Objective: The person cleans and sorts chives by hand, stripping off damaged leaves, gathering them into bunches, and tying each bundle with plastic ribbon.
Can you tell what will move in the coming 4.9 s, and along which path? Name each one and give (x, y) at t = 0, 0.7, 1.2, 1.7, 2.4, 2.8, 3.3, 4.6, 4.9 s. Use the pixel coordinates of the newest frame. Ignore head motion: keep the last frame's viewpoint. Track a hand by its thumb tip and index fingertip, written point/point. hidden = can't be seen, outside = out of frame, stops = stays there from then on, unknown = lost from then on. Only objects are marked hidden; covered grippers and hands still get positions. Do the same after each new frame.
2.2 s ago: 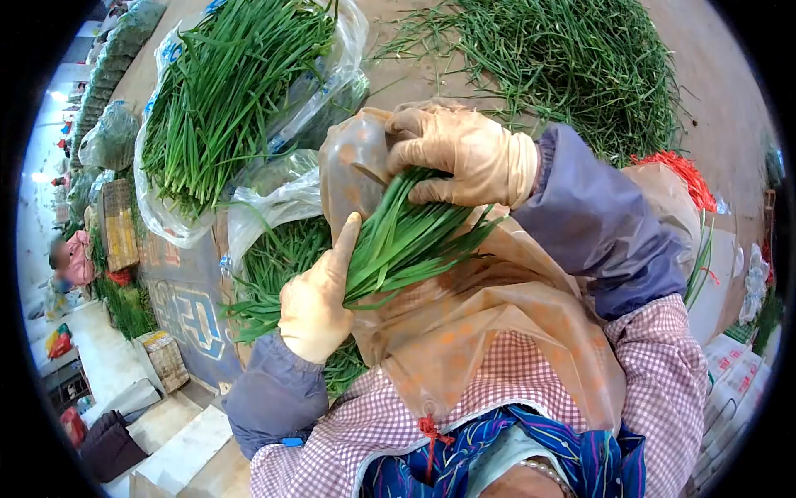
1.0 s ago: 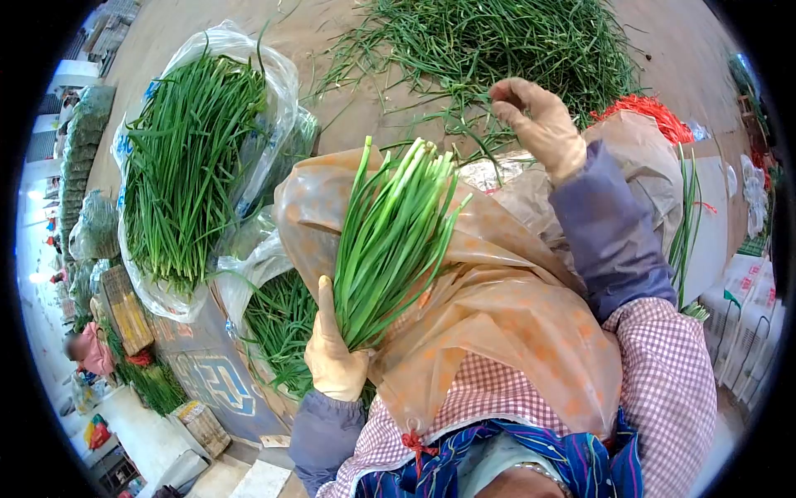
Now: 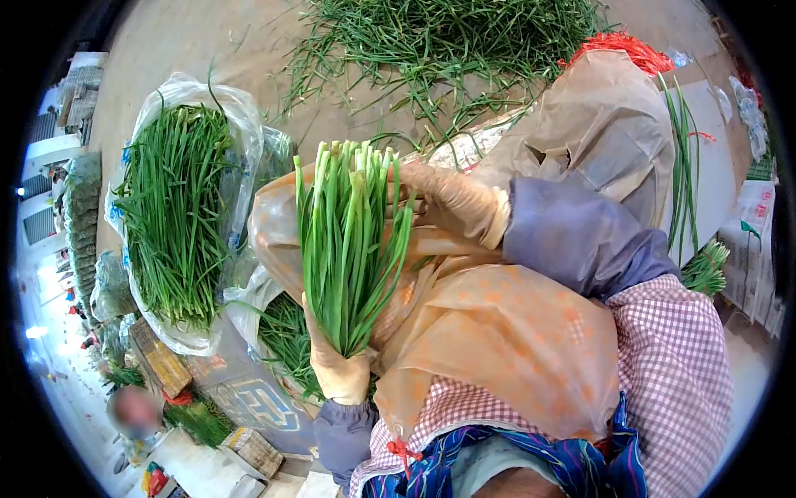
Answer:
bunch of green chives: (348, 249) (344, 251) (376, 259) (380, 273) (405, 255) (401, 241) (401, 242) (437, 225) (545, 74)
left hand: (358, 332)/(303, 298) (359, 340)/(306, 300) (379, 353)/(332, 310) (370, 271)/(301, 202) (390, 233)/(406, 211) (411, 252)/(414, 212) (370, 220)/(408, 212) (444, 199)/(429, 159) outside
right hand: (400, 173)/(379, 179) (519, 58)/(509, 67) (383, 157)/(349, 170) (387, 172)/(347, 161) (423, 208)/(390, 170) (442, 70)/(434, 68) (384, 178)/(366, 148) (387, 156)/(380, 114) (530, 188)/(556, 10)

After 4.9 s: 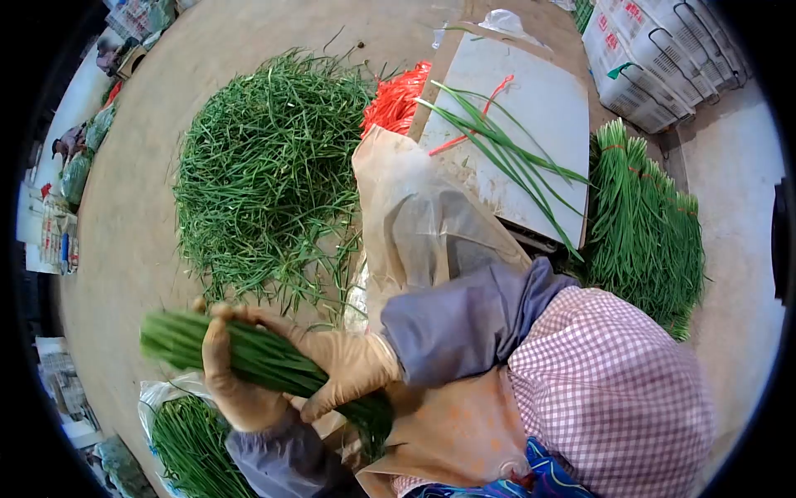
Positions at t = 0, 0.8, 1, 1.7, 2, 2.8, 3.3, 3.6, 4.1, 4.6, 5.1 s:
bunch of green chives: (267, 357) (506, 131) hidden hidden hidden hidden hidden hidden hidden (507, 133) (507, 133)
bunch of green chives: hidden hidden hidden outside outside outside outside outside (175, 331) outside (325, 425)
left hand: (210, 327)/(211, 296) (246, 462)/(233, 435) outside outside outside outside (228, 476)/(215, 497) (233, 473)/(210, 488) (252, 466)/(225, 473) outside/(142, 433) outside/(200, 474)
right hand: (304, 427)/(241, 299) (466, 99)/(451, 62) (221, 334)/(167, 328) outside outside outside outside outside (109, 301)/(103, 280) (152, 462)/(154, 464) (228, 343)/(214, 352)

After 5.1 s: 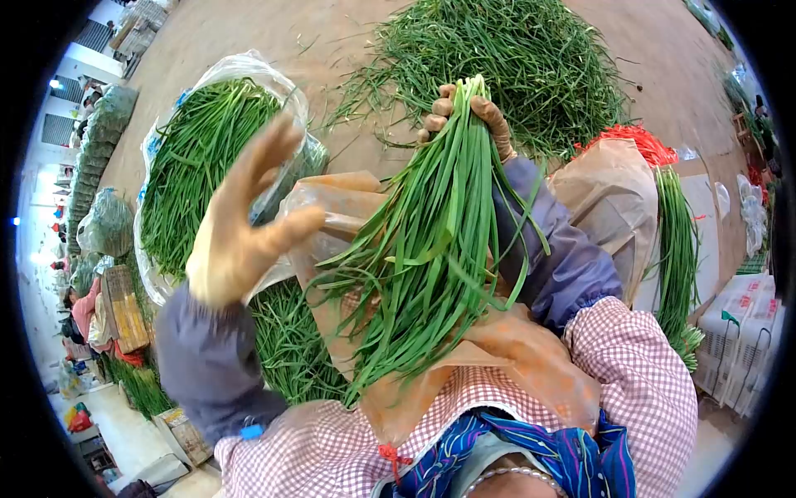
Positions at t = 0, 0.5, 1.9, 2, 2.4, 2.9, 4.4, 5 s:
bunch of green chives: (435, 237) (442, 211) (448, 116) (447, 116) (400, 136) (321, 216) (332, 227) (342, 227)
left hand: (323, 217)/(285, 121) (385, 248)/(431, 217) (455, 135)/(443, 131) (464, 172)/(447, 150) (403, 246)/(396, 217) (321, 322)/(317, 290) (326, 331)/(327, 306) (325, 329)/(325, 307)
right hand: (484, 97)/(440, 87) (487, 107)/(442, 117) (442, 107)/(452, 102) (438, 116)/(445, 108) (418, 142)/(394, 134) (358, 174)/(353, 135) (405, 181)/(397, 178) (396, 157)/(392, 152)

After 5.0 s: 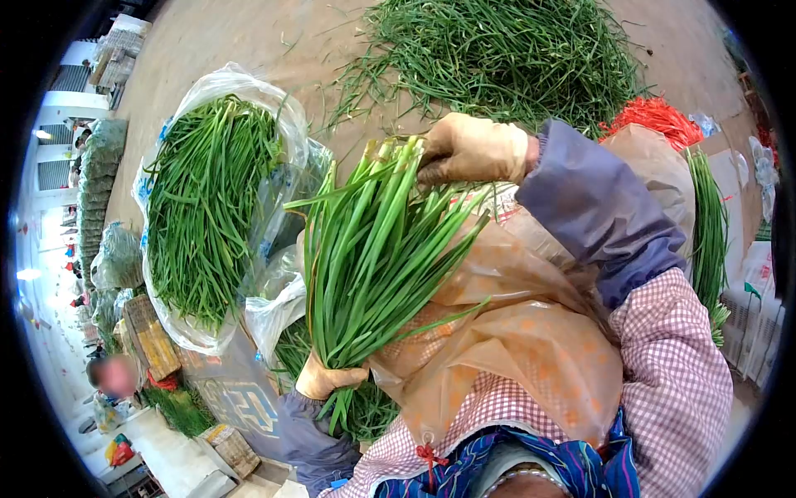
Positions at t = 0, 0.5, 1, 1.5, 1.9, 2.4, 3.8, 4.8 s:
bunch of green chives: (371, 268) (374, 267) (374, 261) (380, 271) (384, 273) (392, 294) (416, 288) (408, 281)
left hand: (367, 374)/(363, 347) (366, 374)/(363, 341) (366, 376)/(365, 337) (373, 371)/(369, 341) (375, 369)/(367, 334) (374, 368)/(358, 320) (382, 370)/(361, 325) (379, 372)/(377, 347)
right hand: (423, 180)/(415, 172) (427, 213)/(404, 198) (421, 160)/(415, 164) (425, 190)/(420, 160) (435, 162)/(427, 153) (395, 255)/(381, 233) (490, 117)/(483, 133) (440, 162)/(426, 185)

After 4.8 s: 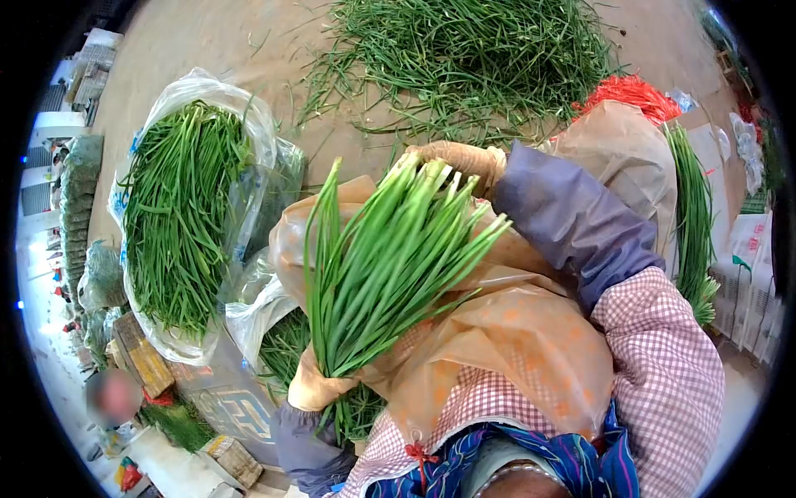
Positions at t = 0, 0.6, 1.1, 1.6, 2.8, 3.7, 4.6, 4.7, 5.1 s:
bunch of green chives: (379, 274) (368, 271) (368, 268) (363, 276) (348, 255) (341, 257) (356, 260) stops
left hand: (360, 369)/(356, 343) (363, 380)/(364, 358) (369, 382)/(367, 355) (378, 381)/(372, 355) (368, 379)/(376, 358) (366, 382)/(373, 372) (393, 361)/(388, 330) (392, 362)/(386, 330) (377, 373)/(375, 349)
right hand: (403, 150)/(391, 175) (377, 152)/(379, 164) (417, 92)/(414, 104) (384, 175)/(378, 165) (468, 255)/(443, 233) (435, 148)/(424, 155) (422, 361)/(417, 352) (434, 369)/(430, 360) (598, 88)/(569, 74)

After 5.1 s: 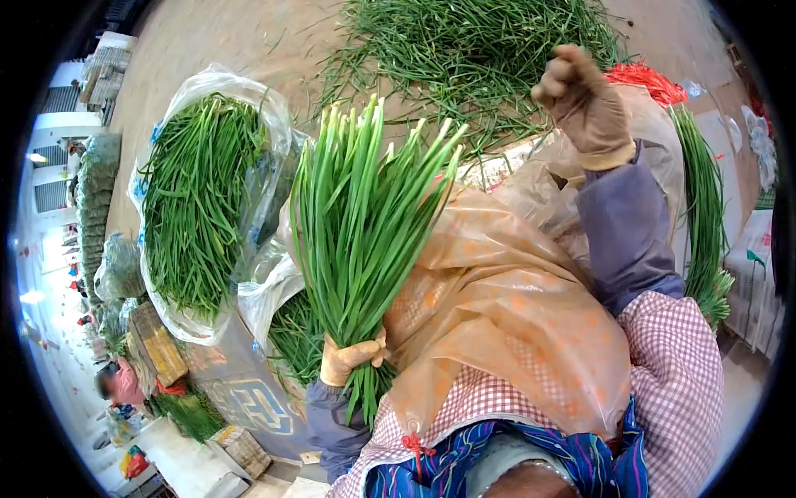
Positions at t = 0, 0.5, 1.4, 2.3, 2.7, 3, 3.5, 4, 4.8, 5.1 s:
bunch of green chives: (361, 237) (407, 248) (468, 235) (447, 242) (458, 235) (453, 231) (449, 229) (455, 227) (674, 50) (610, 44)
left hand: (376, 346)/(376, 323) (377, 339)/(350, 288) (443, 247)/(438, 184) (418, 227)/(434, 201) (456, 238)/(438, 197) (430, 234)/(433, 199) (429, 234)/(433, 197) (476, 252)/(444, 179) (441, 213)/(426, 161) (527, 92)/outside
right hand: (584, 56)/(554, 44) (388, 150)/(355, 174) (548, 116)/(486, 130) (498, 156)/(460, 156) (476, 162)/(471, 123) (483, 174)/(466, 132) (538, 123)/(521, 103) (495, 162)/(452, 130) unknown

